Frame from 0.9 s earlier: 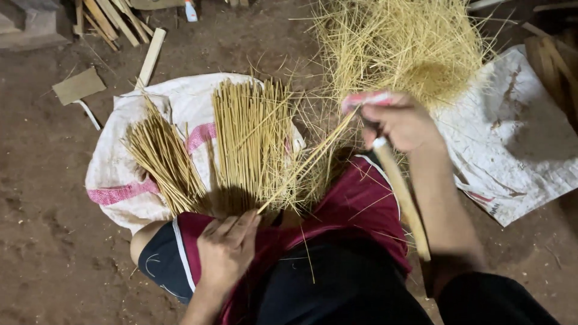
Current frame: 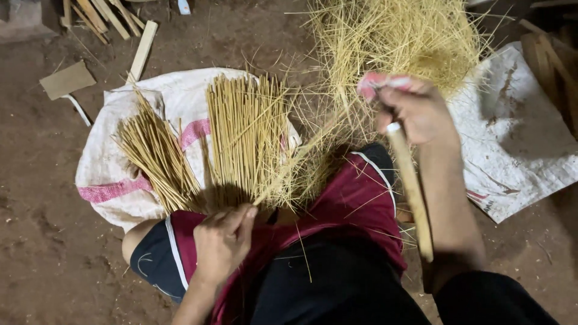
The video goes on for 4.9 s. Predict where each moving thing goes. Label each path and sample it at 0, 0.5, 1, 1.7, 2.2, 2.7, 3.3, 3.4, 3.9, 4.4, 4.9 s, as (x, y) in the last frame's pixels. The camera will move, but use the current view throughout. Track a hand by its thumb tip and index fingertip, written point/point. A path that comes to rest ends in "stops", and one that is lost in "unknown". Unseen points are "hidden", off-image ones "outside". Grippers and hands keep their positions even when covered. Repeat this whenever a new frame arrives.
knife with long wooden handle: (408, 176) (400, 184) (381, 202) (401, 181) (391, 203) (404, 213) (426, 188) (408, 205) (413, 213) (414, 210) (375, 230)
thin bamboo stick: (301, 157) (306, 158) (312, 153) (300, 156) (316, 155) (326, 164) (233, 200) (217, 179) (347, 150) (342, 155) (352, 145)
left hand: (250, 206)/(248, 209) (256, 209)/(256, 208) (263, 205)/(261, 205) (247, 203)/(245, 204) (263, 202)/(260, 201) (274, 215)/(277, 211) (232, 212)/(237, 205) (224, 179)/(218, 176) (290, 183)/(296, 171) (276, 201)/(280, 197) (288, 194)/(286, 187)
right hand: (386, 87)/(377, 79) (372, 106)/(356, 96) (342, 134)/(328, 125) (376, 92)/(365, 84) (353, 126)/(341, 118) (369, 137)/(358, 127) (414, 91)/(403, 85) (386, 121)/(372, 111) (389, 135)/(378, 126) (380, 129)/(369, 120) (332, 176)/(317, 164)

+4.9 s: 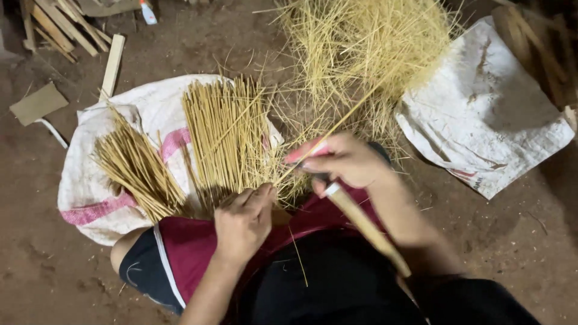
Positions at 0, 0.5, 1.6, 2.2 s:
knife with long wooden handle: (357, 218) (354, 218) (303, 197) (265, 192)
thin bamboo stick: (327, 135) (325, 130) (166, 188) hidden
left hand: (270, 192)/(267, 185) (265, 187)/(270, 184) (189, 201)/(190, 198) (173, 183)/(168, 184)
right hand: (309, 169)/(293, 159) (301, 158)/(286, 147) (249, 162)/(253, 167) (198, 160)/(200, 164)

